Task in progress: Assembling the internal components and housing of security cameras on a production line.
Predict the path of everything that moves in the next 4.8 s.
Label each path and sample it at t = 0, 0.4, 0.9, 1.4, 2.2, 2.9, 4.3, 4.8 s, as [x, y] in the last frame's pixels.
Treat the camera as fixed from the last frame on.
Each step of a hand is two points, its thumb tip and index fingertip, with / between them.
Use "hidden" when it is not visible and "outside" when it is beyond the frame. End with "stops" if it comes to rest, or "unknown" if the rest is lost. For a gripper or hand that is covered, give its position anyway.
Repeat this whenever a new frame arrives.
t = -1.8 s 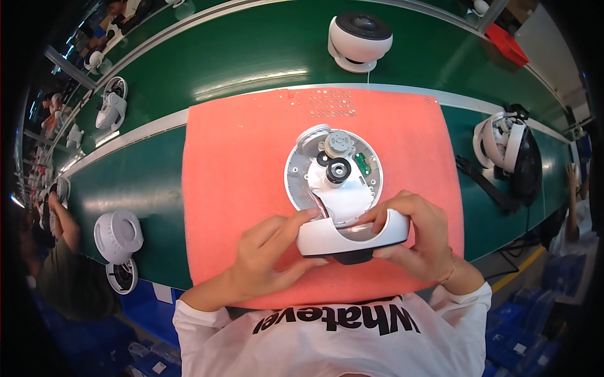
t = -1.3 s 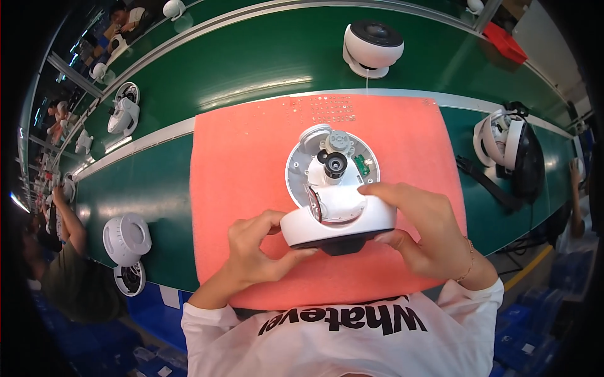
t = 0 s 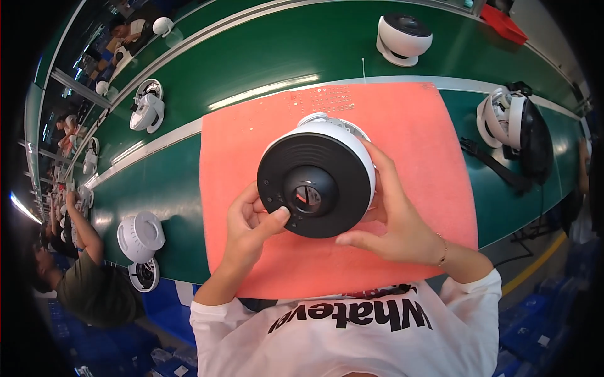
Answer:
white camera cover with black face: [316, 182] [322, 177] [325, 216] [336, 227] [350, 234] [355, 228] [326, 185] [322, 162]
left hand: [285, 212]/[281, 183] [288, 202]/[291, 183] [308, 237]/[284, 186] [310, 237]/[290, 190] [309, 244]/[313, 211] [312, 243]/[319, 207] [299, 215]/[271, 160] [294, 192]/[279, 146]
right hand: [342, 239]/[357, 144] [343, 236]/[366, 141] [357, 251]/[362, 196] [372, 245]/[368, 203] [376, 245]/[379, 206] [363, 247]/[380, 203] [371, 214]/[370, 146] [360, 208]/[365, 128]

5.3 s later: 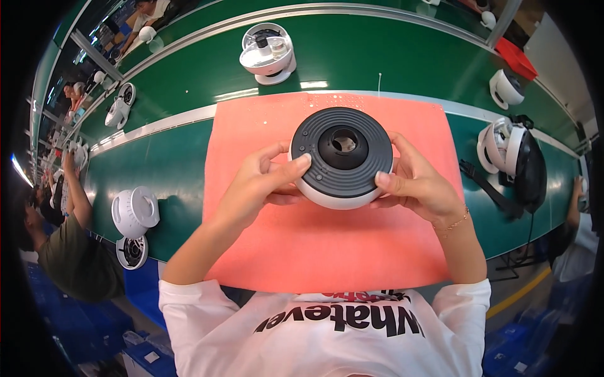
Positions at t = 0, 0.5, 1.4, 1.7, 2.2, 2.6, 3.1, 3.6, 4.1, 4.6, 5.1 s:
white camera cover with black face: [341, 156] [324, 197] [334, 165] [325, 161] [315, 149] [306, 146] [304, 162] [265, 144] [233, 63] [265, 43] [265, 42]
white camera body with stand: [346, 162] [346, 162] [346, 162] [312, 126] [296, 191] [285, 185] [279, 193] [269, 97] [270, 31] [268, 65] [261, 63]
white camera cover with black face: [263, 34] [263, 34] [263, 34] [263, 34] [263, 34] [263, 34] [263, 34] [263, 34] [263, 34] [263, 34] [254, 48]
white camera body with stand: [267, 59] [267, 59] [267, 59] [267, 59] [267, 59] [267, 59] [267, 59] [267, 59] [267, 59] [391, 47] [333, 55]
left hand: [309, 158]/[307, 151] [308, 227]/[297, 194] [296, 178]/[296, 160] [286, 188]/[303, 174] [303, 165]/[272, 163] [301, 166]/[268, 160] [294, 158]/[306, 160] [275, 168]/[261, 95] [209, 66]/[244, 46] [254, 44]/[262, 60] [215, 101]/[263, 92]
right hand: [374, 177]/[373, 133] [368, 222]/[371, 185] [367, 145]/[370, 148] [355, 142]/[363, 148] [352, 131]/[373, 150] [326, 179]/[329, 143] [330, 149]/[337, 138] [281, 149]/[315, 74] [252, 100]/[300, 32] [397, 56]/[410, 71] [373, 69]/[364, 52]

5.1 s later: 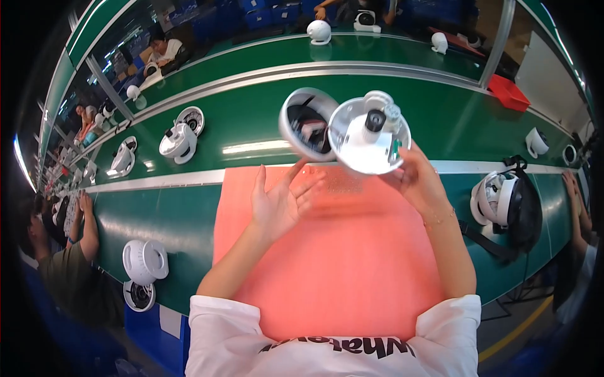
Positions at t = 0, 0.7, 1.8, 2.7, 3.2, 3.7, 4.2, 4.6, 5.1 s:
white camera cover with black face: [347, 110] [434, 107] stops
white camera body with stand: [348, 132] [428, 126] stops
white camera cover with black face: [309, 123] [289, 251] [324, 277] [309, 265] [291, 266] [272, 271] [220, 210] [254, 146] [377, 100]
white camera body with stand: [369, 135] [352, 228] [322, 250] [286, 233] [264, 234] [258, 231] [176, 155] [269, 98] [369, 125]
left hand: [262, 165]/[304, 162] [252, 228]/[287, 215] [289, 284]/[297, 266] [289, 284]/[263, 272] [279, 281]/[254, 269] [286, 290]/[278, 225] [207, 216]/[236, 146] [216, 129]/[257, 108] [248, 119]/[247, 123]
right hand: [402, 148]/[391, 132] [371, 236]/[388, 192] [374, 302]/[376, 263] [349, 243]/[370, 247] [314, 308]/[278, 270] [294, 285]/[318, 228] [267, 254]/[298, 133] [279, 182]/[324, 100] [394, 109]/[384, 111]

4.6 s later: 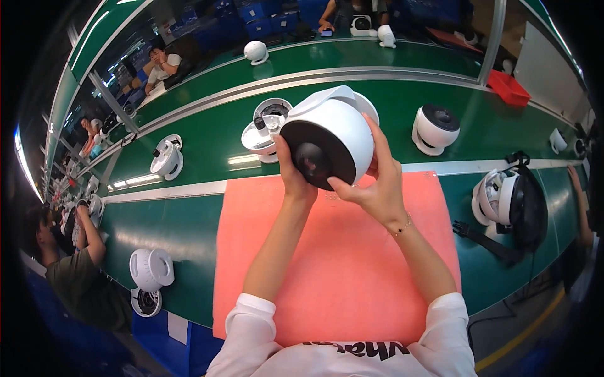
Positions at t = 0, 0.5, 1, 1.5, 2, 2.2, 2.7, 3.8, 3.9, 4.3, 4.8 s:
white camera cover with black face: [319, 151] [400, 116] [378, 113] stops
white camera body with stand: [344, 113] [393, 137] [374, 131] stops
white camera cover with black face: [274, 110] [274, 110] [307, 111] [341, 153] [374, 259] [351, 271] [308, 265] [244, 261] [240, 262] [237, 264] [242, 265]
white camera body with stand: [262, 139] [262, 139] [286, 128] [272, 137] [315, 233] [324, 265] [292, 249] [239, 247] [236, 248] stops
left hand: [269, 137]/[300, 121] [282, 132]/[276, 136] [263, 132]/[264, 134] [256, 119]/[278, 129] [348, 214]/[352, 222] [371, 243]/[362, 251] [295, 292]/[286, 273] [257, 293]/[231, 283] [253, 293]/[227, 283] [244, 291]/[222, 283] [254, 291]/[241, 284]
right hand: [331, 183]/[366, 117] [410, 123]/[400, 125] [378, 151]/[372, 147] [385, 191]/[364, 181] [391, 272]/[402, 239] [371, 282]/[375, 247] [351, 274]/[360, 251] [277, 281]/[276, 243] [270, 287]/[258, 258] [274, 293]/[239, 279] [273, 253]/[279, 240]

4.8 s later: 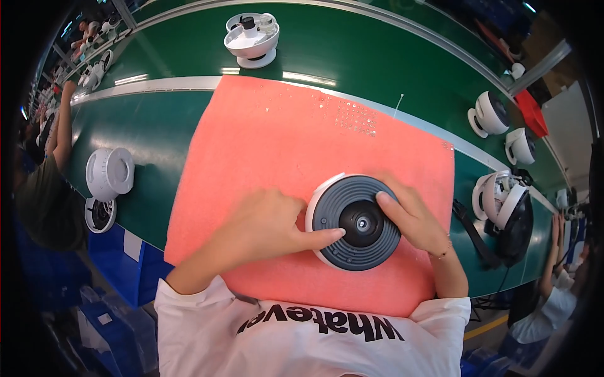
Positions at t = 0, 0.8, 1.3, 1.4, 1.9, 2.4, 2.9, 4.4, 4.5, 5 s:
white camera cover with black face: [357, 222] [234, 67] [320, 23] [335, 39] [328, 52] stops
white camera body with stand: [323, 188] [300, 11] [307, 49] [322, 60] [306, 69] stops
white camera cover with black face: [272, 7] [272, 7] [272, 7] [272, 7] [272, 38] [253, 90] [234, 209] [196, 181] [193, 181] [192, 184]
white camera body with stand: [252, 40] [252, 40] [252, 40] [252, 40] [252, 60] [201, 94] [230, 177] [209, 156] stops
left hand: [330, 241]/[299, 226] [189, 78]/[243, 51] [278, 48]/[290, 65] [272, 59]/[267, 73] [231, 60]/[239, 72] [199, 68]/[219, 75] [282, 171]/[284, 180] [209, 225]/[212, 206] [207, 223]/[210, 207] [203, 229]/[201, 209]
right hand: [374, 203]/[366, 181] [261, 136]/[336, 30] [341, 51]/[344, 52] [351, 58]/[349, 64] [346, 69]/[378, 50] [331, 120]/[318, 102] [290, 231]/[304, 194] [271, 177]/[271, 166] [266, 181]/[272, 163] [227, 252]/[275, 157]

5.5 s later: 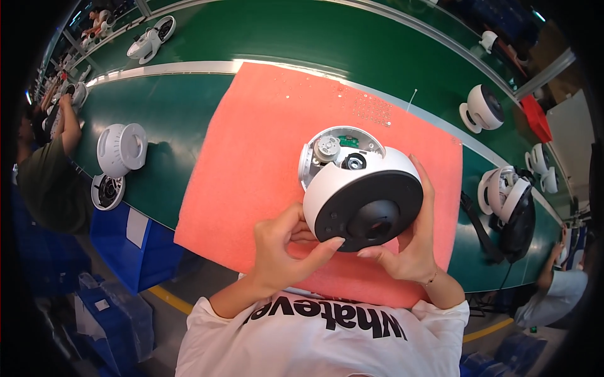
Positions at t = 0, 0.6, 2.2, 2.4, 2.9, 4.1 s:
white camera cover with black face: [364, 203] [354, 177] [365, 210] [355, 190] [351, 184] [351, 176]
white camera body with stand: [340, 154] [340, 154] [341, 172] [333, 151] [329, 141] [320, 144]
left hand: [338, 237]/[324, 219] [317, 193]/[332, 200] [320, 229]/[334, 195] [309, 226]/[320, 210] [314, 201]/[300, 181] [317, 189]/[283, 182]
right hand: [357, 261]/[416, 158] [378, 224]/[402, 145] [406, 222]/[402, 178] [388, 191]/[388, 165] [379, 177]/[390, 177] [369, 161]/[371, 129]

